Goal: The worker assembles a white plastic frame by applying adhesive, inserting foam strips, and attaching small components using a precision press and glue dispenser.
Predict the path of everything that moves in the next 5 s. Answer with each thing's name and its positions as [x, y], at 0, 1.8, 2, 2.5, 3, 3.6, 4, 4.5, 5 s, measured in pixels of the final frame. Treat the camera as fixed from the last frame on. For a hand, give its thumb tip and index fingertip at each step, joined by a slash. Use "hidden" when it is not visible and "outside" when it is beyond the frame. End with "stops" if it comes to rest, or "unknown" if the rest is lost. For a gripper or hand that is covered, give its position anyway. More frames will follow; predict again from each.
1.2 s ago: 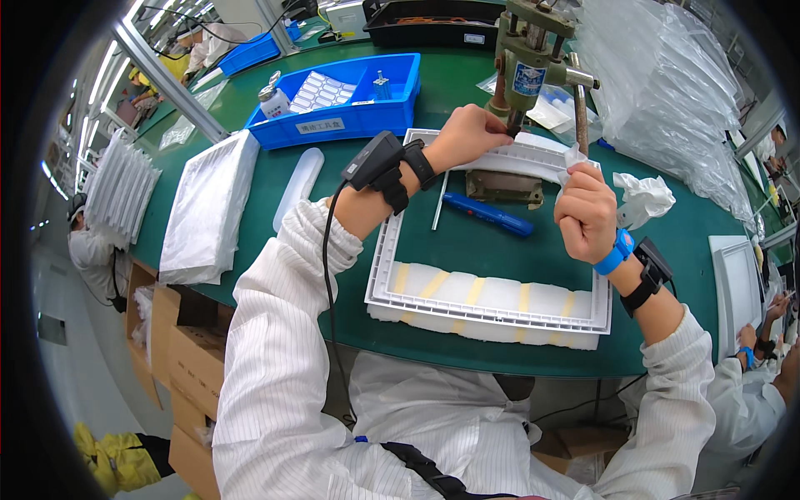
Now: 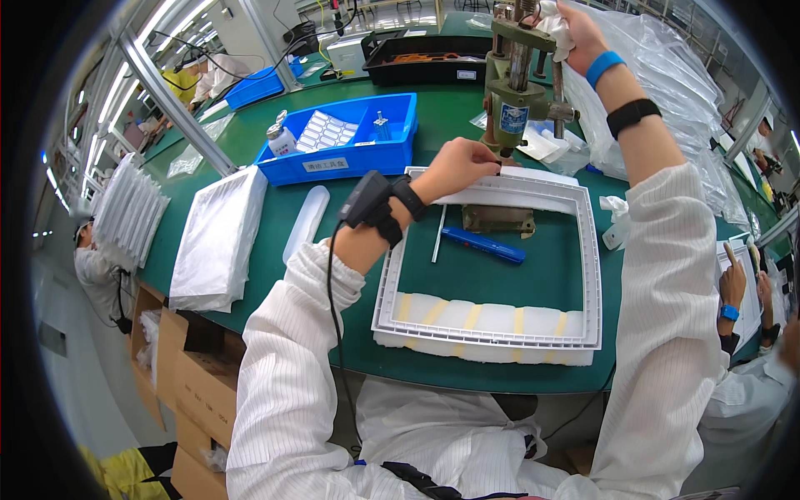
white rectangular plastic frame: [492, 256] [486, 270] [493, 269] [486, 274] [480, 274] [488, 274] stops
cloth-wrapped press lever: [556, 37] [551, 46] [551, 46] [546, 39] [540, 37] [570, 61] [575, 112] [575, 114] [580, 147]
small black punch piece: [502, 161] [397, 349] [418, 304] [478, 176] [478, 166] [493, 166] stops
left hand: [494, 168]/[492, 162] [389, 352]/[396, 339] [381, 353]/[392, 339] [474, 181]/[471, 176] [477, 163]/[475, 160] [492, 165]/[487, 157] stops
right hand: outside/[531, 2] [508, 182]/[523, 174] [524, 173]/[533, 168] [555, 13]/[550, 15] outside outside [635, 64]/[615, 47] [637, 64]/[614, 54] [634, 158]/[617, 129]

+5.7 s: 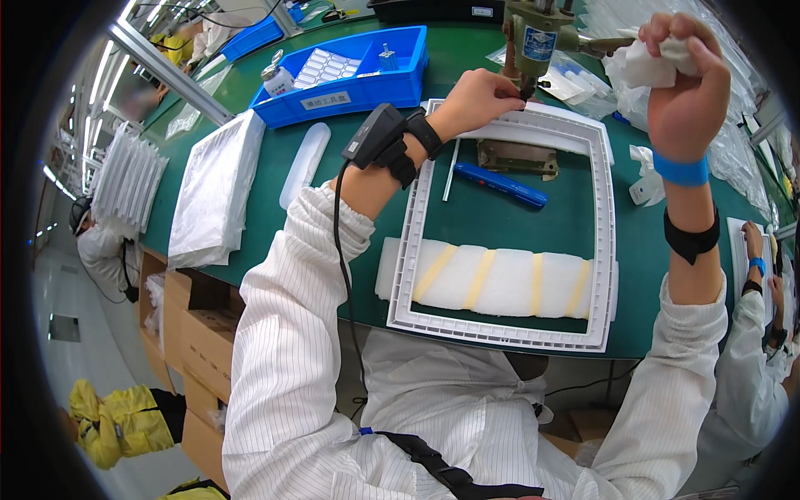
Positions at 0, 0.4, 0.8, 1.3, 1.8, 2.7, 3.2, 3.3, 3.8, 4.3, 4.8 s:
cloth-wrapped press lever: [644, 60] [626, 96] [623, 95] [629, 87] [616, 110] [600, 120] [633, 81] [632, 1] outside stops
small black punch piece: [522, 101] [521, 103] [521, 102] [522, 102] [523, 101] [521, 105] [518, 104] [516, 104] [491, 112] [465, 121] [374, 215]
left hand: [520, 106]/[516, 97] [519, 108]/[514, 99] [520, 108]/[513, 99] [520, 108]/[514, 100] [519, 110]/[512, 101] [520, 112]/[511, 104] [517, 110]/[510, 102] [511, 111]/[508, 103] [489, 110]/[486, 104] [464, 123]/[459, 114] [368, 218]/[373, 210]
right hand: [693, 54]/[666, 27] [673, 140]/[656, 112] [664, 147]/[648, 126] [683, 118]/[659, 100] [633, 185]/[622, 170] [579, 187]/[582, 193] [670, 95]/[651, 93] unknown

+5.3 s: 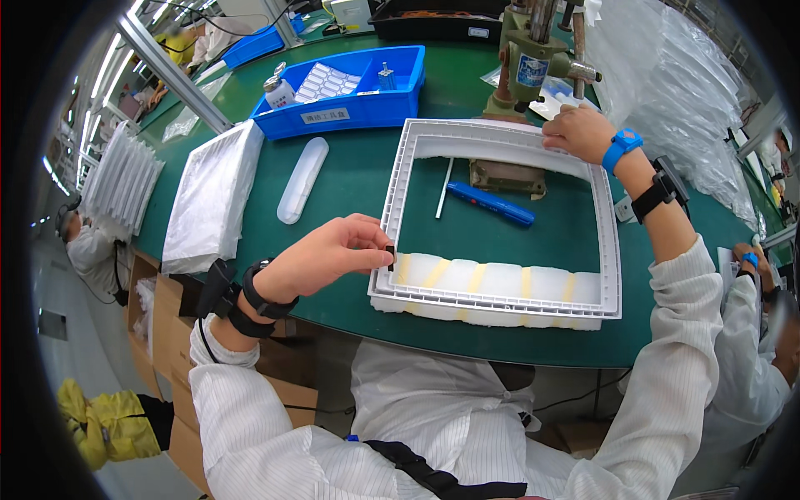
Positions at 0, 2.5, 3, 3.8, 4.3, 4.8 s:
cloth-wrapped press lever: [581, 22] hidden hidden [634, 97] [639, 61] [634, 98]
small black punch piece: [391, 256] [516, 126] stops
left hand: [388, 261]/[390, 259] [516, 128]/[512, 120] stops

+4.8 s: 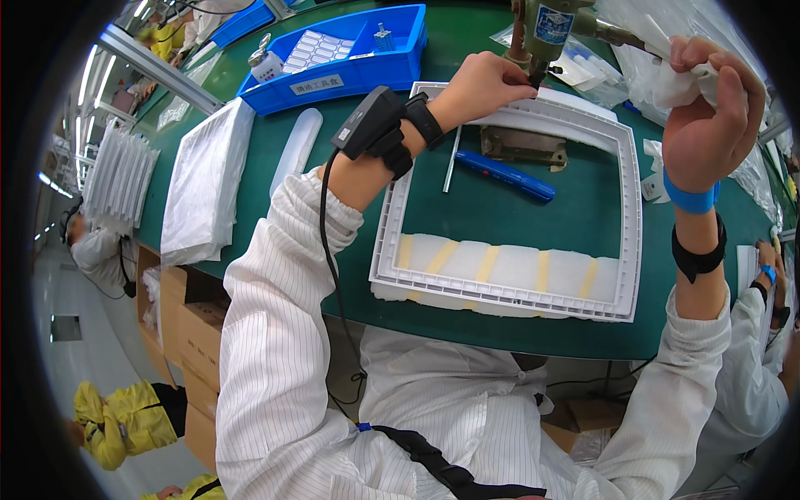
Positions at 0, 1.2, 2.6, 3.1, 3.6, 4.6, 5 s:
cloth-wrapped press lever: [669, 67] [655, 74] [638, 83] [617, 97] [612, 103] [605, 4] [594, 22]
small black punch piece: [535, 89] [534, 92] [530, 89] [529, 91] [531, 91] [524, 87] [515, 83]
left hand: [534, 95]/[524, 84] [534, 99]/[525, 86] [526, 92]/[521, 84] [525, 94]/[518, 85] [526, 95]/[520, 86] [527, 92]/[522, 83] [513, 86]/[510, 80]
right hand: [729, 82]/[713, 57] [709, 111]/[692, 91] [677, 155]/[666, 139] [626, 187]/[621, 185] [601, 187]/[602, 188] unknown

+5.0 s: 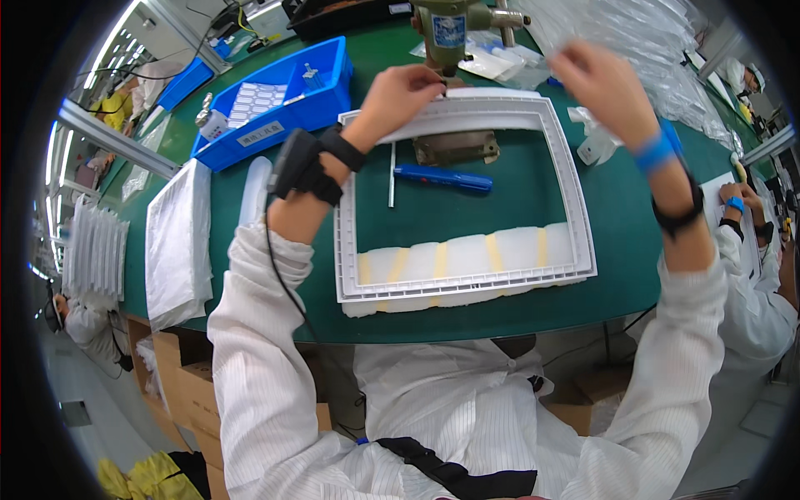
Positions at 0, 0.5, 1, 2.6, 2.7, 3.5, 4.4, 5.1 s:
white rectangular plastic frame: [460, 195] [468, 204] [453, 219] [476, 208] [459, 212] stops
cloth-wrapped press lever: [504, 10] [504, 10] [504, 10] outside outside [543, 43] [529, 79] [527, 81]
small black punch piece: [444, 89] [404, 129] [344, 258] [473, 90] [450, 94] [464, 90] stops
left hand: [442, 92]/[439, 87] [399, 131]/[397, 125] [340, 261]/[346, 253] [451, 99]/[447, 91] [448, 100]/[444, 92] [461, 98]/[455, 91] stops
right hand: [555, 58]/[566, 60] [602, 209]/[612, 220] [533, 112]/[542, 110] outside unknown

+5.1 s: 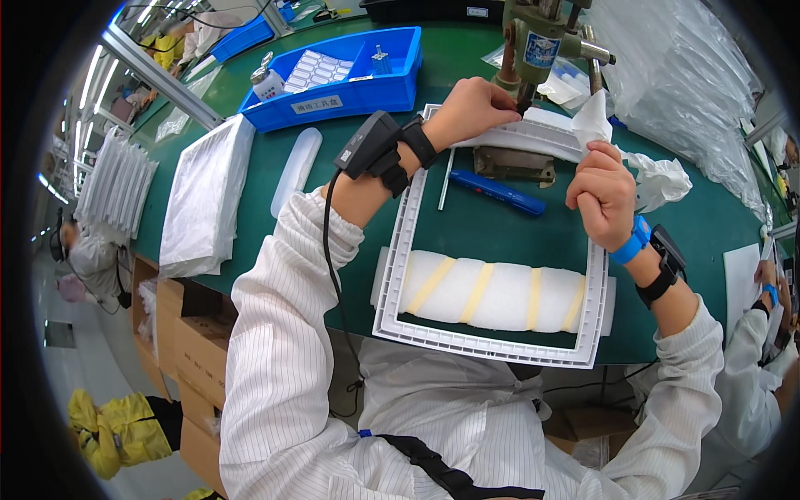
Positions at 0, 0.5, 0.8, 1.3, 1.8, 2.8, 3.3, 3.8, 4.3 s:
cloth-wrapped press lever: [594, 117] [612, 100] [609, 20] outside stops
small black punch piece: [520, 112] [512, 108] [531, 110] [389, 146] hidden hidden hidden hidden hidden
crumpled white cloth: [660, 179] [660, 179] [660, 179] [660, 179] [660, 179] [684, 173] [558, 187] [569, 183] [540, 158]
small white flat scraper: [643, 202] [643, 202] [643, 202] [643, 202] [643, 202] [653, 198] [576, 221] [579, 234] [577, 216]
left hand: [517, 117]/[511, 109] [511, 115]/[504, 106] [529, 115]/[523, 107] [385, 152]/[384, 148] [392, 191]/[391, 186] [407, 151]/[424, 132] [554, 179]/[571, 141] [555, 182]/[560, 155] [526, 143]/[533, 137]
right hand: [588, 193]/[585, 202] [634, 176]/[619, 177] unknown

